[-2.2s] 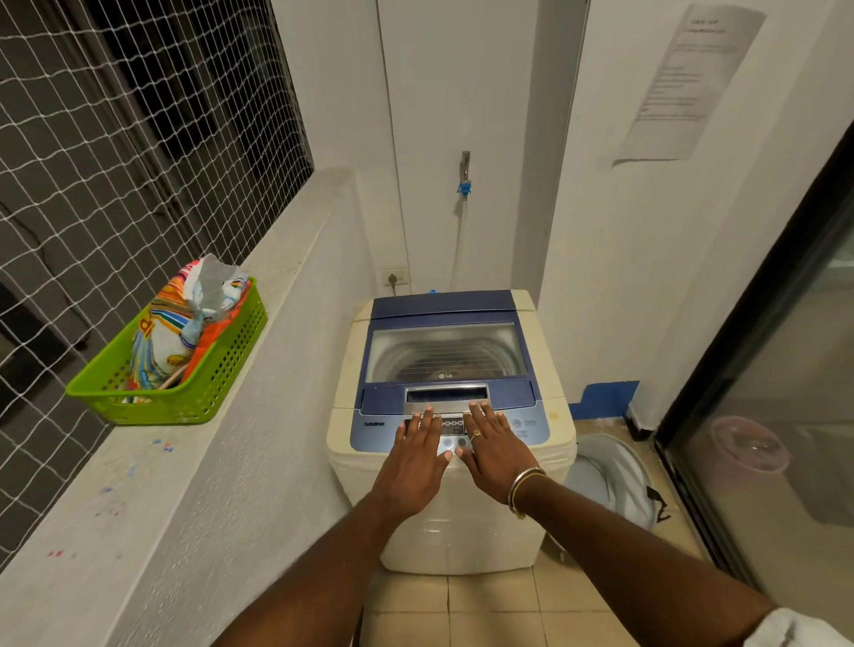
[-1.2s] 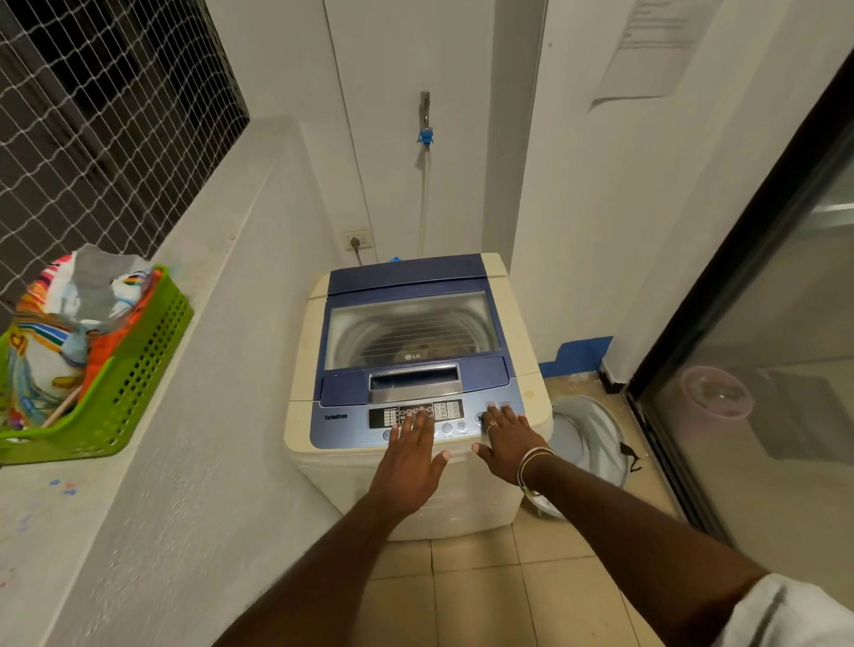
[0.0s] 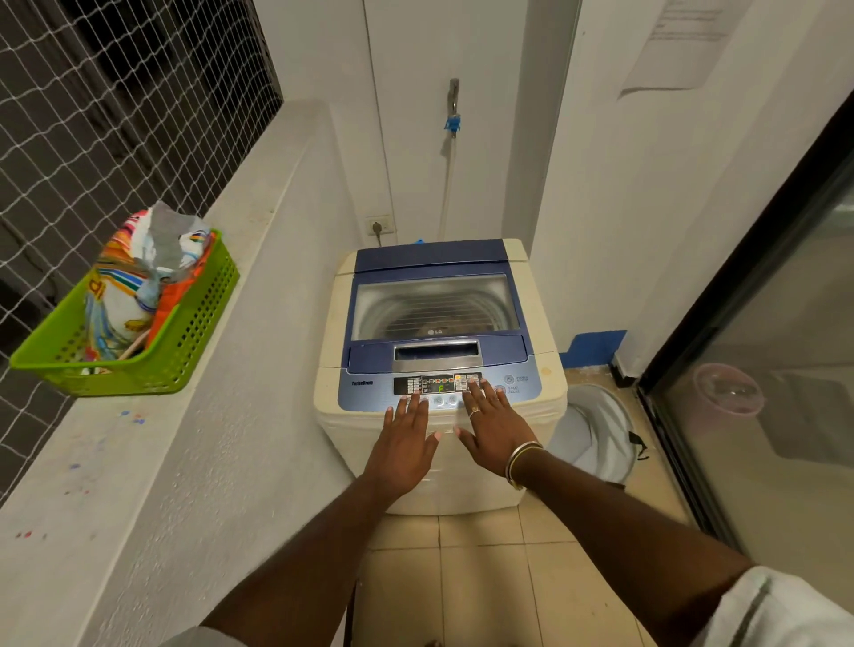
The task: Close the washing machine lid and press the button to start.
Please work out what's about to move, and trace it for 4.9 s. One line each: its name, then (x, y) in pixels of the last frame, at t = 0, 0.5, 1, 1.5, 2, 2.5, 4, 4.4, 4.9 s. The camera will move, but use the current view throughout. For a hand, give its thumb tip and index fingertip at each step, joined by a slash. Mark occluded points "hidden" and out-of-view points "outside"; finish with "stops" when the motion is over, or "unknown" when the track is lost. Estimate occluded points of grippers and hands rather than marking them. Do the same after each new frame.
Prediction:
left hand: (436, 430)/(424, 396) (430, 441)/(415, 401) (440, 461)/(423, 418) (441, 468)/(422, 417) (439, 468)/(422, 417) (438, 463)/(420, 415) (434, 455)/(417, 409) (431, 454)/(415, 408) (421, 439)/(407, 402)
right hand: (455, 426)/(465, 388) (437, 444)/(453, 401) (451, 452)/(464, 407) (448, 452)/(460, 405) (446, 448)/(458, 403) (445, 453)/(455, 404) (437, 443)/(449, 400) (432, 442)/(444, 401) (424, 438)/(429, 403)

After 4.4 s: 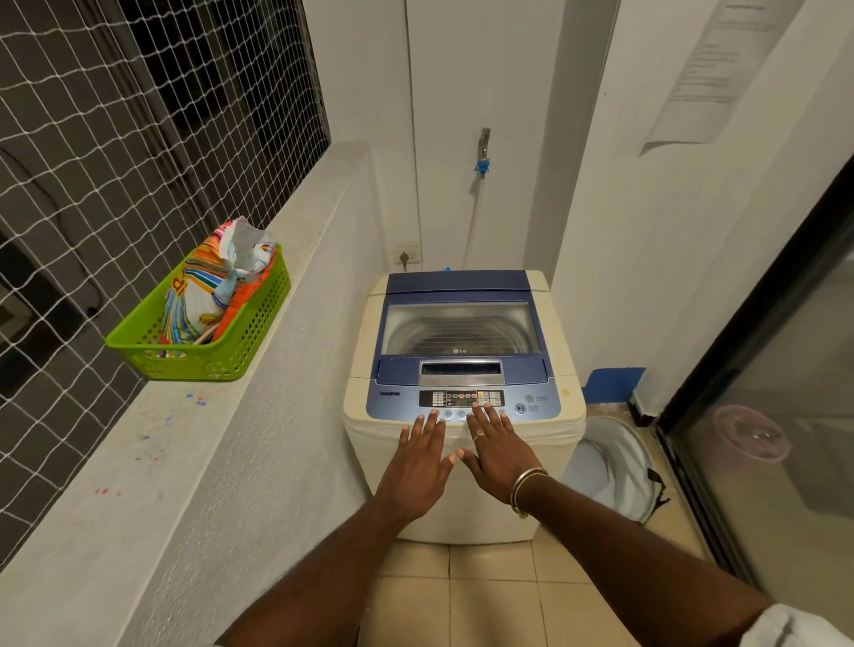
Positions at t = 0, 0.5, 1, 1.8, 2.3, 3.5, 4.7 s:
left hand: (459, 453)/(443, 413) (447, 443)/(434, 409) (435, 438)/(425, 407) (434, 442)/(427, 412) (450, 432)/(441, 400) (465, 416)/(448, 382) (468, 421)/(452, 385)
right hand: (458, 445)/(469, 409) (449, 445)/(454, 413) (445, 449)/(444, 416) (447, 452)/(451, 424) (462, 427)/(473, 394) (471, 410)/(482, 376) (474, 415)/(485, 381)

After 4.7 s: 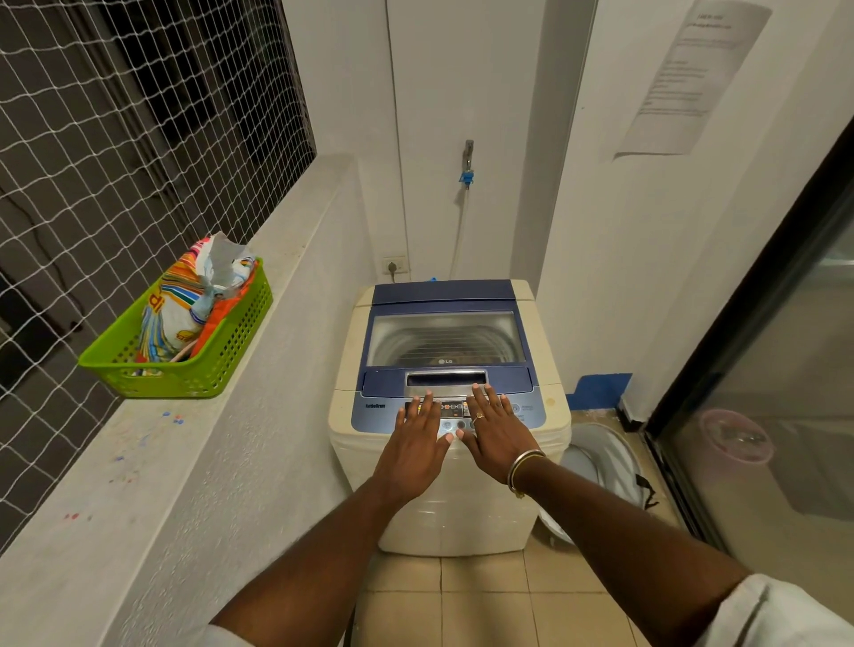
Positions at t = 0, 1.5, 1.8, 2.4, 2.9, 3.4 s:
left hand: (451, 434)/(436, 397) (453, 438)/(438, 401) (451, 437)/(436, 401) (455, 443)/(442, 409) (459, 439)/(448, 407) (462, 431)/(452, 403)
right hand: (458, 426)/(468, 392) (453, 431)/(465, 398) (453, 435)/(464, 400) (466, 440)/(480, 410) (481, 446)/(500, 420) (500, 451)/(499, 425)

